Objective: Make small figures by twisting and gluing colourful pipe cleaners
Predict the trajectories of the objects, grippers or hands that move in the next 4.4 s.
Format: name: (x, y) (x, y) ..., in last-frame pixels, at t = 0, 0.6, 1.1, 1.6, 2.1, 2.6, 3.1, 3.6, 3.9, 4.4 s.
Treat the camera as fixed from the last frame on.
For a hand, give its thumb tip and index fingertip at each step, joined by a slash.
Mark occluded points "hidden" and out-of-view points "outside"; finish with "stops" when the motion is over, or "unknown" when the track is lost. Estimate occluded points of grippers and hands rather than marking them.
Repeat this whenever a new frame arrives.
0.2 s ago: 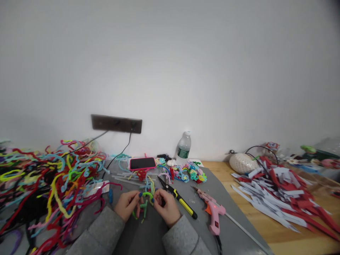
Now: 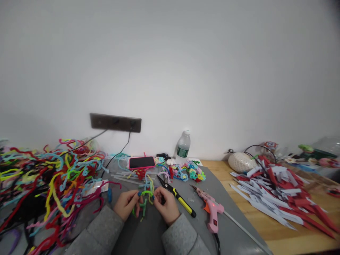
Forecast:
left hand: (141, 193)/(142, 204) (143, 196)/(148, 201) (144, 197)/(148, 199) (144, 198)/(149, 202) (140, 194)/(147, 193) (141, 197)/(147, 196) (141, 197)/(148, 196) (141, 199)/(149, 199) stops
right hand: (155, 198)/(154, 200) (158, 194)/(156, 196) (157, 195)/(156, 196) (159, 192)/(158, 193) (160, 191)/(159, 192) (160, 190)/(159, 193) (159, 191)/(159, 193) (158, 193)/(157, 195) stops

